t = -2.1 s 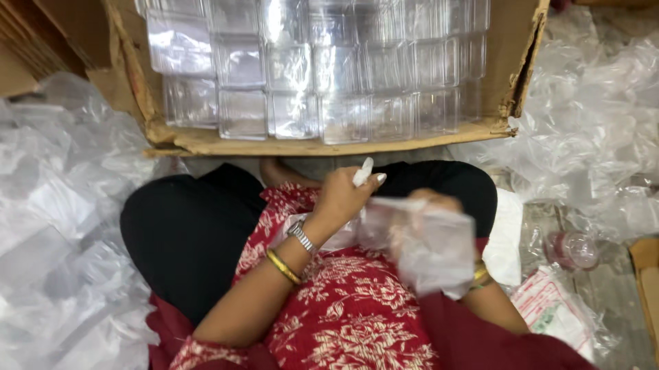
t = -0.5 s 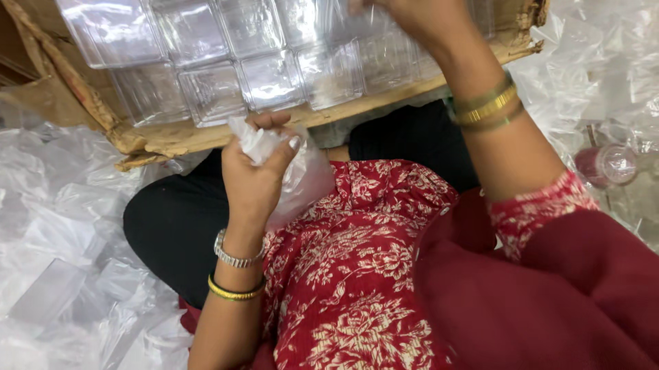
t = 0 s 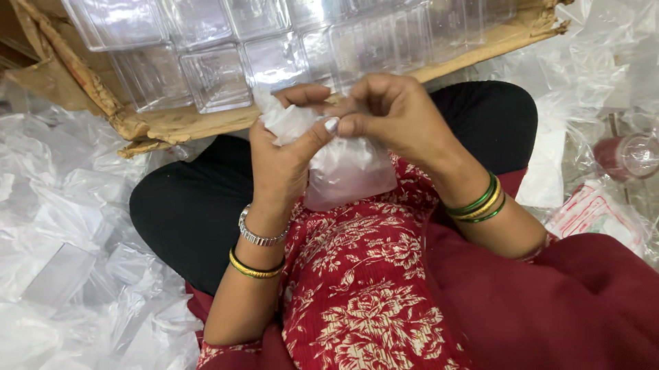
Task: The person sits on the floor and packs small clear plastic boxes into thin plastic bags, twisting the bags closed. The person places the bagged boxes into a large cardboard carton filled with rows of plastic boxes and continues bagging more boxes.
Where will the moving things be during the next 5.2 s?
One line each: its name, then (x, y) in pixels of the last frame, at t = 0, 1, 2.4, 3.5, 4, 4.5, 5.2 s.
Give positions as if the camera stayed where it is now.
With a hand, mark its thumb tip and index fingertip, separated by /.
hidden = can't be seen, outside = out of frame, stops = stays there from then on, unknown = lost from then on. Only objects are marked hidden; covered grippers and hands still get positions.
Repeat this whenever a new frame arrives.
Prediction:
bunch of thin plastic bags: (335, 159) (328, 138) (354, 136) (240, 108) (352, 134) (343, 164) (347, 155)
thin plastic bag: hidden (363, 76) (548, 122) hidden hidden hidden hidden
left hand: (332, 126)/(319, 96) (322, 24)/(308, 27) (359, 71)/(341, 75) (360, 95)/outside (334, 93)/(341, 66) (349, 125)/(334, 119) (322, 78)/(335, 74)
right hand: (347, 119)/(353, 97) (384, 10)/outside (566, 103)/(554, 104) (570, 16)/outside (364, 115)/(366, 100) (377, 101)/(376, 94) outside/(496, 39)

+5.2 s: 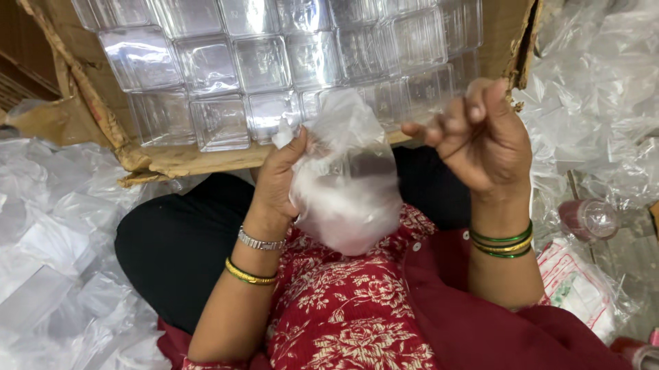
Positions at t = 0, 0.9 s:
thin plastic bag: (350, 159) (359, 203)
left hand: (311, 136)/(323, 134) (332, 157)/(345, 162)
right hand: (487, 93)/(456, 121) (401, 154)/(388, 154)

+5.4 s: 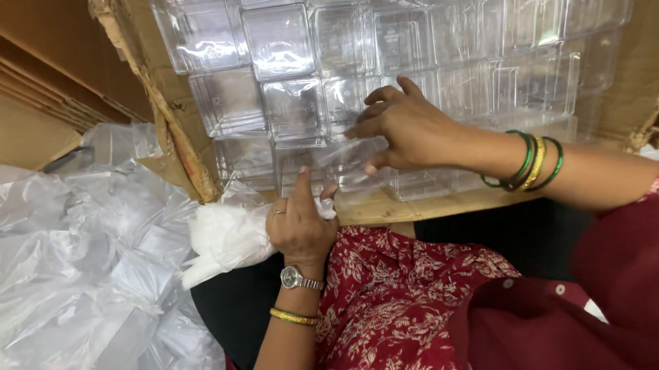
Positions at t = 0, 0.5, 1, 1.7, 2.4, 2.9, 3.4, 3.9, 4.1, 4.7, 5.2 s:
bunch of thin plastic bags: (232, 238) (231, 237) (231, 237) (404, 307) (404, 319) (400, 324) (400, 330) (399, 293) (410, 282) (442, 299) (450, 293)
small clear plastic box: hidden hidden (448, 7) (421, 242) (417, 271) (420, 265) (417, 286) (459, 205) (447, 184) (459, 190) (459, 190)
left hand: (326, 182)/(303, 167) (319, 186)/(312, 178) (318, 190)/(314, 181) (400, 286)/(416, 208) (398, 286)/(399, 217) (411, 278)/(392, 218) (415, 299)/(403, 229) (417, 275)/(382, 216) (398, 264)/(382, 210) (425, 272)/(414, 223) (425, 249)/(417, 240)

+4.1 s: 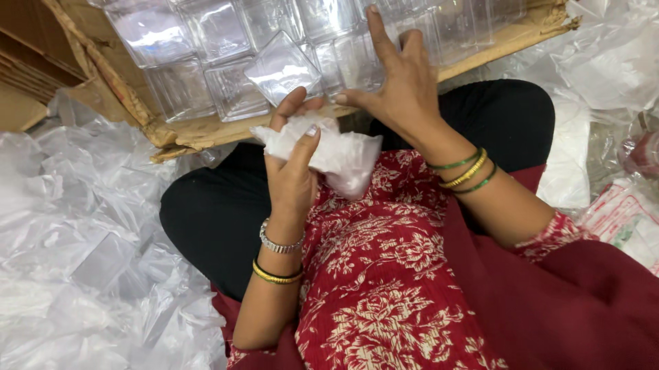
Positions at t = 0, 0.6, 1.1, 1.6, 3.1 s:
bunch of thin plastic bags: (335, 154) (361, 160) (376, 162) (360, 150) (354, 144)
thin plastic bag: hidden hidden hidden (395, 119) (574, 92)
left hand: (315, 132)/(300, 92) (342, 138)/(329, 98) (346, 123)/(342, 121) (348, 96)/(343, 98) (374, 98)/(365, 100)
right hand: (341, 104)/(372, 11) (394, 110)/(392, 79) (423, 115)/(421, 99) (428, 69)/(439, 55) (616, 97)/(606, 88)

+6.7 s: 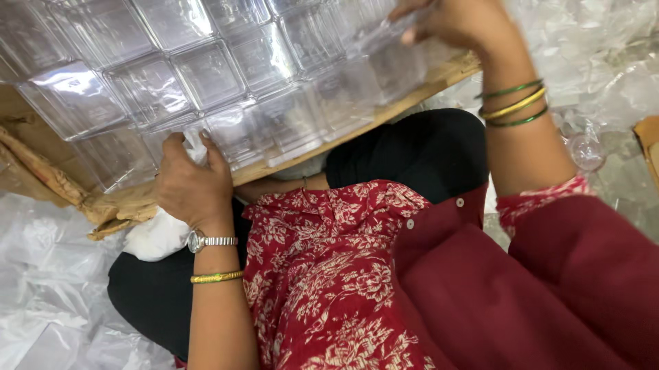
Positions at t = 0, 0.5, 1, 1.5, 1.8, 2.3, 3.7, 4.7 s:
bunch of thin plastic bags: (160, 234) (225, 220) (312, 215) (333, 206) (330, 206) (323, 217) (273, 205) (250, 215)
small clear plastic box: (391, 51) (419, 82) (444, 76) stops
thin plastic bag: hidden hidden hidden hidden hidden hidden (201, 200) (280, 209)
left hand: (202, 134)/(177, 135) (212, 164)/(163, 147) (307, 190)/(295, 156) (327, 187)/(299, 137) (319, 179)/(299, 162) (302, 180)/(298, 178) (223, 139)/(227, 143) (232, 152)/(238, 158)
right hand: (400, 46)/(390, 19) (394, 69)/(398, 23) (421, 46)/outside (340, 171)/(337, 161) (349, 167)/(344, 154) (348, 161)/(346, 167) (288, 129)/(269, 117) (280, 130)/(281, 131)

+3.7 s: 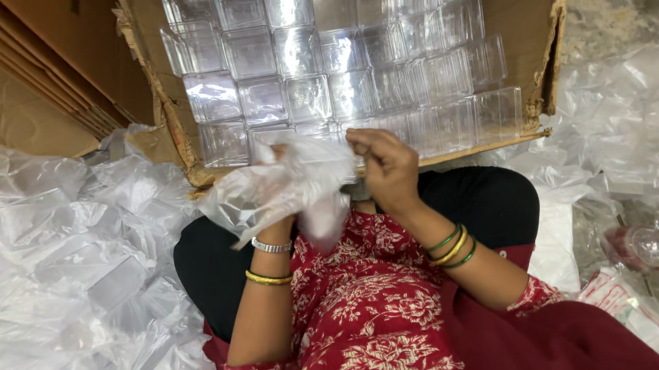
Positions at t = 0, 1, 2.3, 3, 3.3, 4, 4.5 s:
bunch of thin plastic bags: (322, 216) (302, 217) (383, 230) (395, 231) (379, 228) (379, 231) (389, 236)
thin plastic bag: (270, 190) (331, 215) (591, 204) hidden hidden hidden hidden
left hand: (299, 149)/(300, 154) (304, 160)/(306, 166) (385, 199)/(383, 177) (406, 188)/(404, 176) (383, 195)/(378, 188) (381, 196)/(377, 194) (372, 186)/(378, 198)
right hand: (358, 147)/(347, 134) (353, 145)/(353, 147) (604, 211)/(615, 208) (427, 199)/(422, 189) (410, 199)/(405, 181) (401, 208)/(397, 200) (436, 170)/(426, 180)

